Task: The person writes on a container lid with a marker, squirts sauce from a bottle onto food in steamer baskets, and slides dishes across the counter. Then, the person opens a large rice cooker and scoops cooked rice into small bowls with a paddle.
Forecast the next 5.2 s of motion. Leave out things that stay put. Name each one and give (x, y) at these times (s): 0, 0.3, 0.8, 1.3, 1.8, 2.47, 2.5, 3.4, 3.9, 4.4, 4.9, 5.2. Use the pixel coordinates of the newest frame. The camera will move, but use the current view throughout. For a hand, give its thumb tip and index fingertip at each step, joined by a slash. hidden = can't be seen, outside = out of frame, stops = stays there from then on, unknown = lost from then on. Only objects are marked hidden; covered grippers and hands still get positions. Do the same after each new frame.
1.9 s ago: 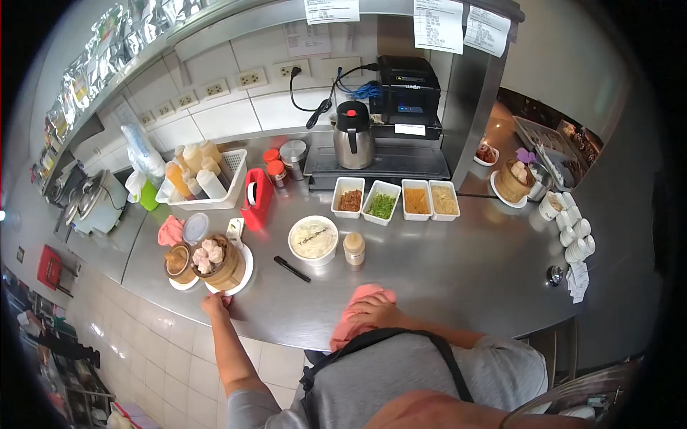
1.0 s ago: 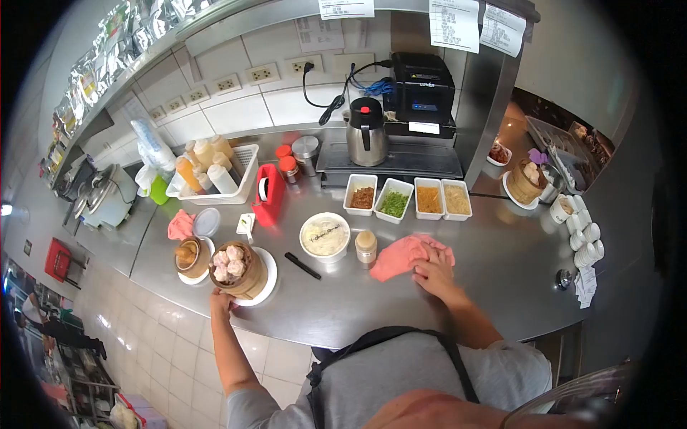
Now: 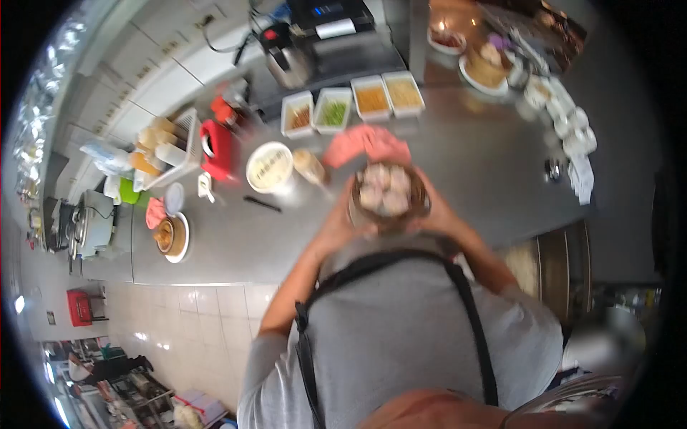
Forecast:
bamboo steamer of pink dumplings: (386, 193) (401, 135) (393, 189) (392, 188) (396, 186) (400, 186) (400, 187) (451, 156) (392, 187) (395, 183) (406, 189) (438, 203)
bamboo steamer of three white dumplings: (393, 228) (461, 204) stops
round white plate: (352, 230) (393, 212) (393, 212) (393, 212) (393, 212) (393, 212) (393, 212) (393, 212) (393, 212) (393, 212) (419, 222) (432, 228)
sauce squeeze bottle: (310, 167) (310, 167) (310, 167) (310, 167) (323, 172) (354, 166) (348, 167) (362, 168) (334, 195) (338, 203) (347, 219) (387, 220)
left hand: (379, 234)/(353, 176) (387, 189)/(361, 116) (382, 227)/(364, 174) (334, 173)/(305, 157) (319, 176)/(349, 157) (351, 169)/(381, 155) (343, 170)/(373, 153) (360, 169)/(386, 156) (351, 204)/(344, 182) (356, 213)/(346, 188) (366, 231)/(360, 208) (401, 241)/(402, 212)
right hand: (407, 230)/(415, 166) (415, 167)/(437, 109) (409, 225)/(419, 165) (398, 228)/(421, 165) (404, 226)/(418, 185) (409, 220)/(418, 197) (409, 220)/(419, 197) (454, 194)/(474, 170) (406, 220)/(418, 197) (401, 227)/(419, 171) (411, 231)/(431, 175) (462, 220)/(467, 196)

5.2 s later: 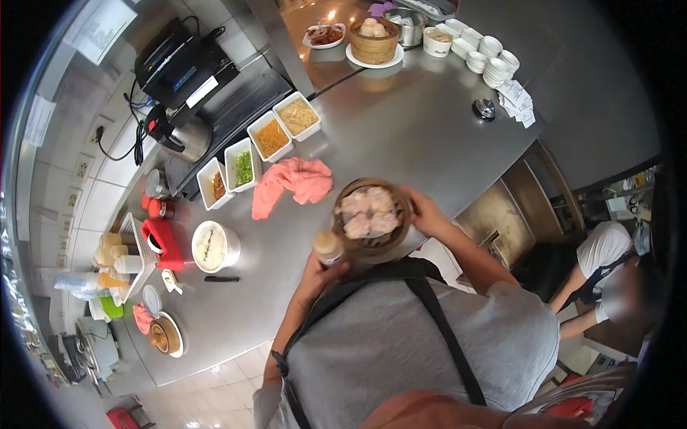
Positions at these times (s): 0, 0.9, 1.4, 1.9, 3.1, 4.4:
bamboo steamer of pink dumplings: (370, 214) (410, 172) stops
round white plate: (378, 236) (401, 193) stops
sauce squeeze bottle: (330, 251) (195, 344) (201, 392) (189, 396) (271, 256) (266, 260)
bamboo steamer with dish of brown rolls: (163, 335) (163, 335) (163, 335) (177, 335) (326, 235) (327, 236)
round white plate: (171, 335) (171, 335) (171, 335) (183, 336) (331, 241) (331, 240)
left hand: (348, 268)/(339, 239) (206, 339)/(189, 336) (207, 385)/(197, 386) (195, 390)/(184, 390) (266, 264)/(277, 244) (262, 264)/(271, 247)
right hand: (405, 214)/(400, 188) (276, 204)/(266, 191) (177, 329)/(176, 322) (187, 327)/(189, 319) (360, 232)/(359, 219) (360, 231)/(360, 216)

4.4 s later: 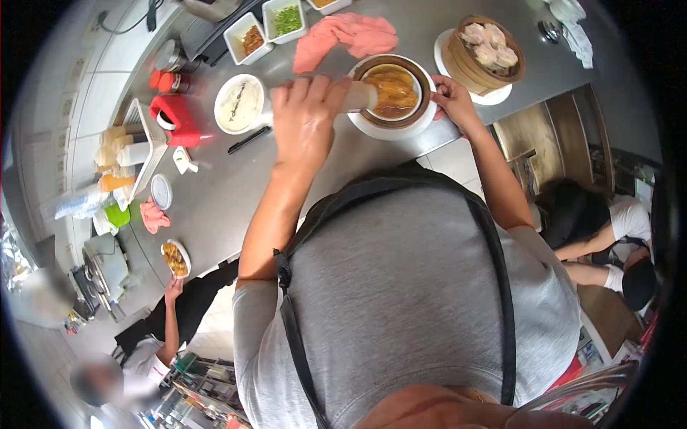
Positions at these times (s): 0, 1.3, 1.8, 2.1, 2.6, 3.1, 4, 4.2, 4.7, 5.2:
bamboo steamer of pink dumplings: (488, 48) (488, 48) (488, 48) (488, 48) (488, 48) (488, 48) (503, 36) (514, 20) (524, 7) (524, 7)
bamboo steamer of three white dumplings: (470, 71) (470, 71) (470, 71) (470, 71) (470, 71) (470, 71) (491, 55) (504, 38) (505, 18) (505, 18)
round white plate: (469, 73) (469, 73) (469, 73) (469, 73) (469, 73) (469, 73) (489, 57) (502, 40) (503, 23) (503, 23)
sauce squeeze bottle: (333, 97) (165, 216) (176, 240) (156, 227) (115, 140) (111, 141) hidden hidden hidden hidden
bamboo steamer with dish of brown rolls: (392, 91) (390, 90) (390, 90) (390, 90) (390, 90) (390, 90) (432, 66) (455, 41) (465, 29) (465, 29)
round white plate: (392, 100) (388, 97) (388, 97) (388, 97) (388, 97) (388, 97) (429, 74) (451, 50) (458, 37) (458, 37)
left hand: (325, 102)/(343, 78) (172, 230)/(160, 212) (179, 250)/(166, 232) (162, 228)/(152, 220) (124, 132)/(103, 137) (127, 132)/(108, 138) (405, 97)/(404, 86) (428, 74)/(425, 63) (407, 41)/(410, 36) (402, 38)/(405, 31)
right hand: (428, 94)/(427, 81) (444, 82)/(441, 77) (445, 81)/(443, 78) (445, 81)/(443, 77) (444, 81)/(442, 78) (441, 83)/(441, 79) (521, 70)/(520, 70) (530, 58)/(528, 54) outside outside

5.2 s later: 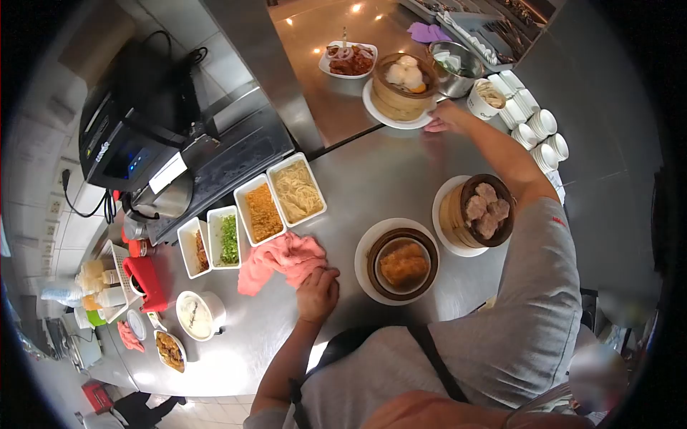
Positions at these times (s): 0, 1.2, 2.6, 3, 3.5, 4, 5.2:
pink cleaning cloth: (281, 261) (281, 261) (281, 261) (276, 260) (258, 325) (206, 404) outside
stacked bamboo steamers of pale dumplings: (405, 86) (335, 62) hidden hidden hidden hidden hidden
round white plate: (400, 105) (341, 82) (341, 82) (341, 82) hidden hidden hidden
wooden clothespin: hidden hidden (381, 193) (383, 208) (383, 208) hidden hidden
left hand: (332, 279)/(336, 274) (332, 279)/(334, 272) (331, 280)/(333, 275) (327, 285)/(326, 277) (292, 358)/(287, 349) (180, 421)/(187, 422) outside/(140, 427)
right hand: (427, 113)/(424, 114) (412, 66)/(413, 57) (384, 179)/(378, 178) (392, 197)/(368, 183) (292, 368)/(282, 354) (188, 410)/(188, 409) (176, 338)/(177, 333)

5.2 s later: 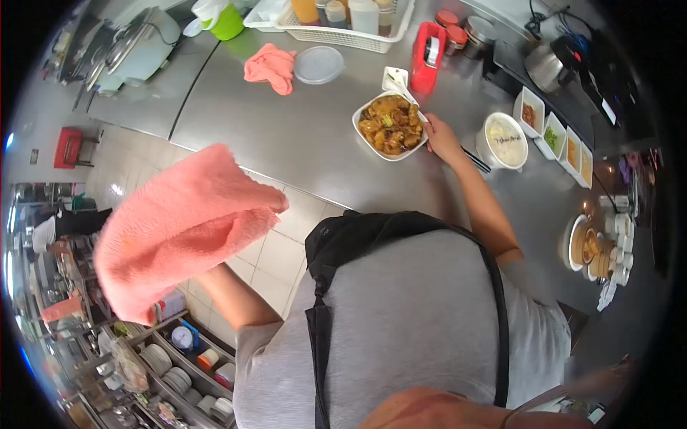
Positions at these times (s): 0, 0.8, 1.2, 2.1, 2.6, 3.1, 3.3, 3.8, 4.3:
pink cleaning cloth: (182, 231) (353, 169) (384, 154) (426, 144) (366, 123) (325, 184) (365, 192) (383, 159) (394, 170)
square white bowl of stir-fry: (391, 125) (415, 171) (425, 190) (419, 202) (440, 187) (428, 175) (430, 176) (443, 185) (452, 174)
left hand: (177, 188)/(170, 170) (393, 178)/(399, 152) (435, 153)/(438, 155) (423, 169)/(439, 166) (401, 137)/(400, 120) (366, 181)/(359, 182) (393, 183)/(389, 185) (398, 161)/(398, 157) (429, 172)/(426, 155)
right hand: (423, 124)/(420, 122) (443, 196)/(444, 171) (457, 207)/(452, 183) (458, 208)/(447, 182) (467, 209)/(466, 191) (473, 199)/(471, 185) (467, 195)/(462, 175) (468, 219)/(466, 203) (491, 176)/(489, 168)

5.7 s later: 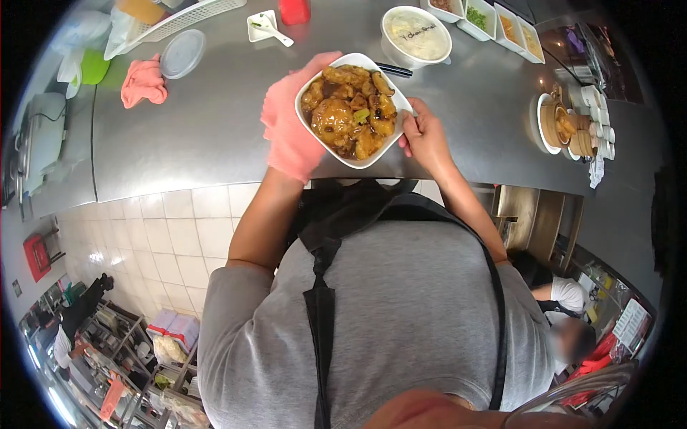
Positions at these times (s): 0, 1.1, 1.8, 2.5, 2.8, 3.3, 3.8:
pink cleaning cloth: (290, 120) (316, 151) (357, 130) stops
square white bowl of stir-fry: (353, 110) (358, 121) (553, 172) (563, 167) stops
wooden clothespin: hidden hidden (562, 97) (562, 97) (562, 97) (568, 95) (598, 104)
left hand: (350, 98)/(347, 70) (361, 84)/(395, 84) (315, 141)/(308, 144) (542, 131)/(541, 125) (585, 113)/(588, 112) (569, 94)/(572, 93) (601, 109)/(603, 101)
right hand: (401, 115)/(393, 108) (406, 110)/(399, 97) (565, 190)/(562, 184) (576, 193)/(573, 189) (603, 151)/(602, 146) (582, 104)/(578, 98) (605, 107)/(607, 103)

